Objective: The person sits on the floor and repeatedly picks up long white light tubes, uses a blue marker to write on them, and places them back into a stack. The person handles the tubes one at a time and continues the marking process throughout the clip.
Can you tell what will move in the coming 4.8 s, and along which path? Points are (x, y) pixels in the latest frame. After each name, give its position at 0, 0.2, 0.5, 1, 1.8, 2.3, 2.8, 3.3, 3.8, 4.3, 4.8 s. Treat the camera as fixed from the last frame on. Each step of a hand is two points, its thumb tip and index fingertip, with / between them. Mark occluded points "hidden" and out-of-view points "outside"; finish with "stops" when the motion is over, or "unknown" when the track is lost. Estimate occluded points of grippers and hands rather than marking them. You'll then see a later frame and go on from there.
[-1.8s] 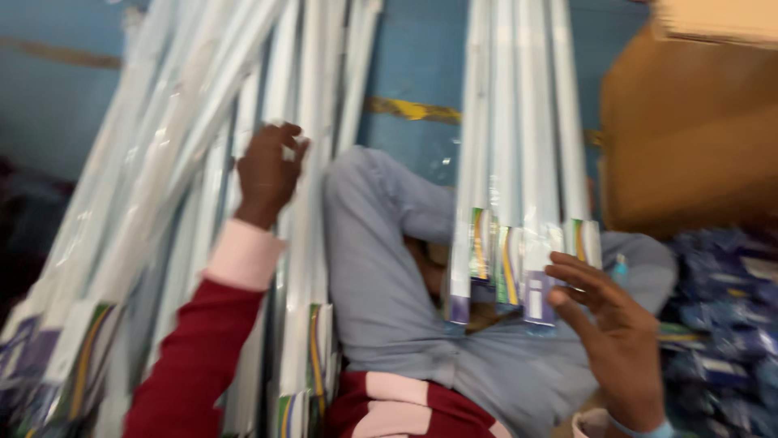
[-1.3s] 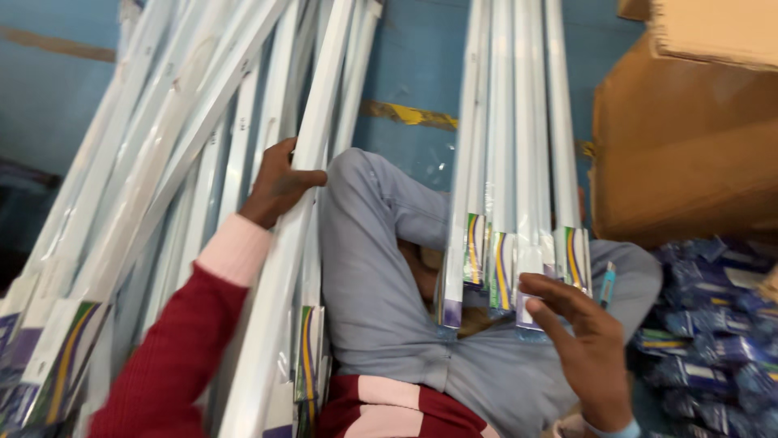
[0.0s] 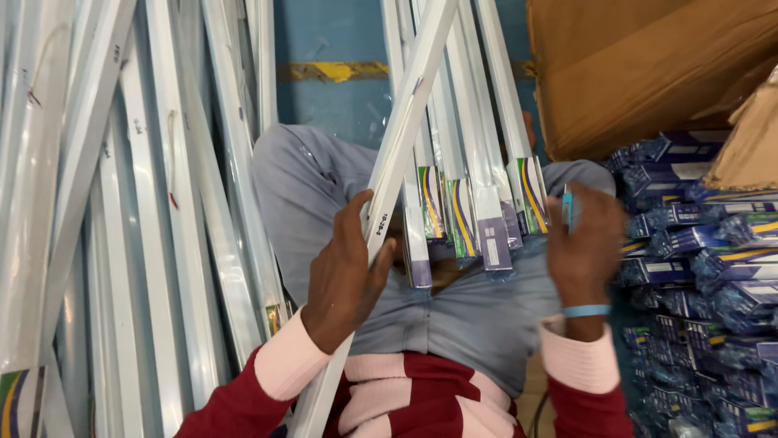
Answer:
blue pen-like cutter: (568, 209) (557, 220) (581, 220) (381, 251) (393, 263) (393, 235) (382, 249) (372, 229) (379, 230) (392, 221) (414, 176)
long white wrapped light tube: (389, 183) (388, 199) (384, 229) (367, 248) (367, 245) (369, 246) (366, 251) (363, 255) (366, 253) (369, 250) (374, 239)
left hand: (390, 249)/(364, 197) (391, 253)/(367, 208) (390, 256)/(382, 226) (354, 243)/(377, 233) (359, 250)/(379, 235) (358, 254)/(379, 238) (357, 253)/(380, 237) (358, 254)/(381, 238) (359, 255)/(381, 237) (360, 254)/(382, 236) (390, 249)/(382, 224)
right hand: (540, 204)/(560, 189) (554, 236)/(583, 222) (570, 229)/(586, 220) (408, 263)/(403, 244) (425, 276)/(421, 258) (423, 249)/(419, 233) (418, 254)/(413, 240) (408, 227)/(407, 219) (415, 231)/(416, 221) (421, 219)/(423, 210) (430, 187)/(431, 174)

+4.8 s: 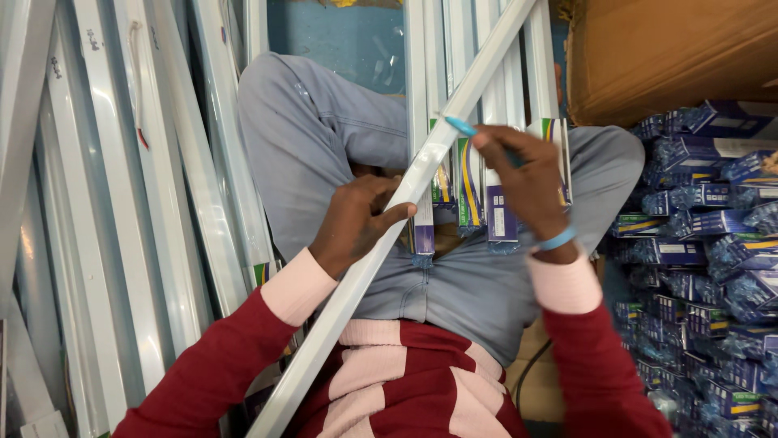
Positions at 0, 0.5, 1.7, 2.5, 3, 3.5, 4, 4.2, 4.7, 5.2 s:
blue pen-like cutter: (468, 129) (434, 168) (520, 178) (496, 135) (521, 143) (513, 121) (502, 144) (505, 144) (500, 146) outside
long white wrapped light tube: (405, 201) (424, 191) (421, 202) (447, 184) (463, 159) (464, 175) (455, 189) (457, 185) (456, 190) (460, 97)
left hand: (411, 210)/(403, 181) (414, 199)/(410, 196) (404, 280)/(373, 217) (434, 206)/(427, 168) (457, 189)/(456, 146) (453, 175)/(448, 167) (449, 171)/(442, 177) (453, 180)/(443, 169) (433, 162)/(440, 182) (428, 174)/(419, 153)
right hand: (468, 145)/(469, 130) (423, 180)/(435, 145) (509, 185)/(516, 167) (496, 143)/(494, 125) (528, 144)/(539, 139) (509, 142)/(494, 152) (455, 148)/(466, 167) (458, 143)/(471, 167) (450, 150)/(459, 156) outside

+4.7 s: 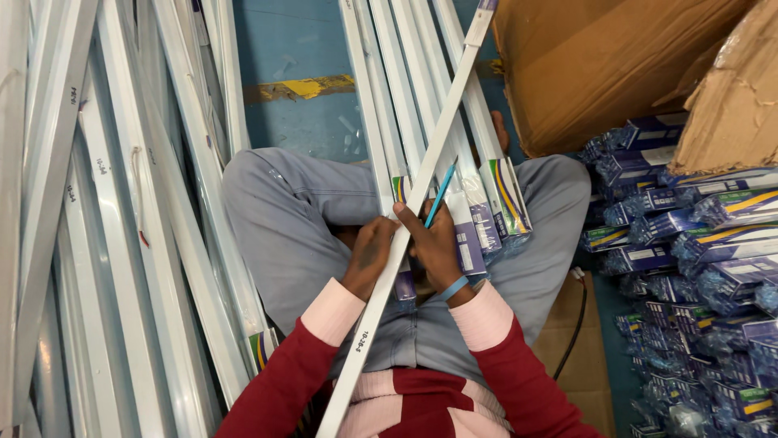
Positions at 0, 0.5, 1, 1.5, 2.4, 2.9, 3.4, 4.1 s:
blue pen-like cutter: (441, 195) (441, 41) (406, 187) (424, 102) (371, 137) (478, 159) (526, 208) (634, 316)
long white wrapped light tube: (399, 243) (372, 177) (346, 78) (397, 103) (386, 111) (384, 141) stops
long white wrapped light tube: (370, 128) (370, 128) (370, 128) (363, 106) (351, 105) (358, 100) (364, 154) (364, 154)
long white wrapped light tube: hidden hidden hidden hidden hidden (190, 210) (201, 208) (167, 220)
left hand: (390, 219)/(401, 234) (377, 233)/(370, 216) (336, 24)/(357, 23) (376, 140)/(362, 134) (365, 142)/(347, 125) (359, 125)/(349, 103) (205, 183)/(185, 174) (169, 124)/(170, 124)
right hand: (399, 206)/(410, 209) (398, 63)/(414, 76) (336, 219)/(371, 188) (390, 156)/(409, 129) (383, 159)/(394, 154) (399, 162)/(405, 171) (485, 319)/(476, 320) (529, 272)/(508, 285)

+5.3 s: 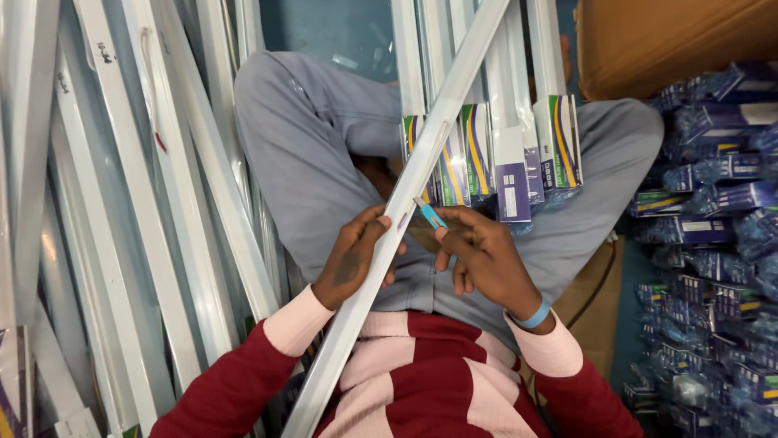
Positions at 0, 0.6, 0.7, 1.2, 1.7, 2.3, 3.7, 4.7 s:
blue pen-like cutter: (432, 217) (437, 248) (438, 253) (451, 267) (436, 200) (430, 191) (422, 181) (466, 200)
long white wrapped light tube: (401, 207) (396, 212) (398, 212) (397, 209) (401, 209) (401, 207) (394, 202) (378, 202)
left hand: (385, 216)/(403, 219) (382, 216)/(401, 211) (383, 215)/(402, 210) (383, 216)/(397, 205) (410, 214)/(397, 183) (382, 202)/(380, 179) (380, 210)/(379, 193) (371, 235)/(352, 207)
right hand: (443, 233)/(433, 215) (433, 239)/(424, 225) (429, 243)/(416, 227) (435, 251)/(408, 260) (425, 182)/(429, 180) (411, 187)/(421, 180) (401, 189)/(422, 178) (460, 215)/(460, 178)

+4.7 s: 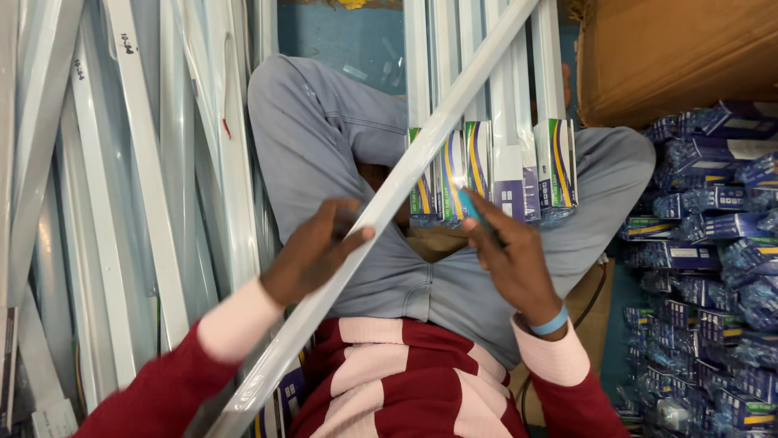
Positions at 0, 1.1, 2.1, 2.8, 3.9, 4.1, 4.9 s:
blue pen-like cutter: (472, 209) (408, 244) (431, 209) (421, 220) (422, 222) (440, 194) (420, 209)
long white wrapped light tube: (387, 204) (392, 223) (398, 214) (393, 219) (395, 220) (397, 219) (417, 189)
left hand: (375, 237)/(357, 209) (389, 258)/(388, 234) (387, 257)/(387, 234) (385, 255)/(387, 231) (386, 251)/(389, 228) (386, 253)/(389, 229) (402, 193)/(392, 194)
right hand: (466, 224)/(467, 187) (417, 255)/(418, 240) (440, 220)/(440, 204) (442, 215)/(417, 209) (440, 220)/(421, 211) (458, 193)/(441, 185) (419, 224)/(423, 222)

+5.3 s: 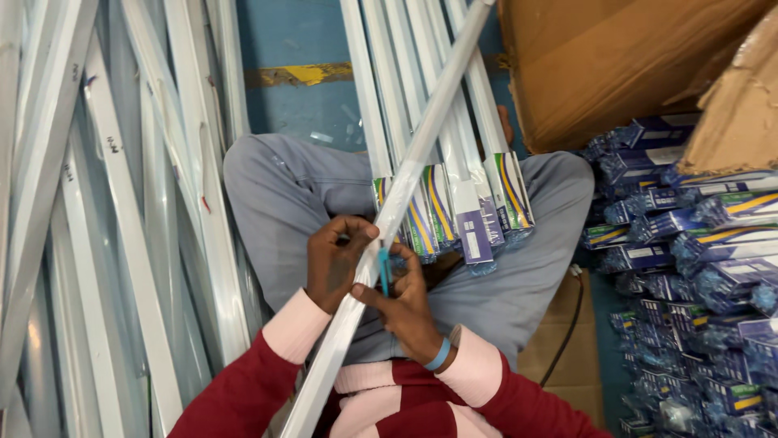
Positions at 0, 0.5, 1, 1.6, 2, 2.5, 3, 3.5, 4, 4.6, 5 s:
blue pen-like cutter: (384, 268) (389, 105) (404, 262) (475, 193) (468, 190) (480, 234) (410, 265) (414, 278) (380, 293) (397, 281) (391, 257)
long white wrapped light tube: (389, 225) (345, 175) (365, 126) (442, 109) (406, 183) stops
long white wrapped light tube: hidden hidden hidden (200, 103) (194, 156) (219, 195) (339, 274) (350, 287) (354, 291) (358, 287) (357, 282)
left hand: (360, 217)/(363, 221) (354, 256)/(315, 195) (386, 94)/(356, 59) (281, 143)/(251, 107) (213, 170)/(184, 168) (243, 191)/(211, 161) (349, 310)/(340, 280) (352, 294)/(355, 276) (377, 321)/(355, 282) (375, 323)/(361, 278) (372, 323)/(360, 277)
right hand: (356, 293)/(383, 253) (354, 134)/(370, 97) (385, 273)/(360, 256) (451, 195)/(465, 220) (449, 196)/(459, 187) (464, 239)/(463, 218) (415, 270)/(407, 250) (407, 281)/(403, 260) (391, 302)/(383, 285) (404, 290)/(396, 268) (404, 268)/(396, 250)

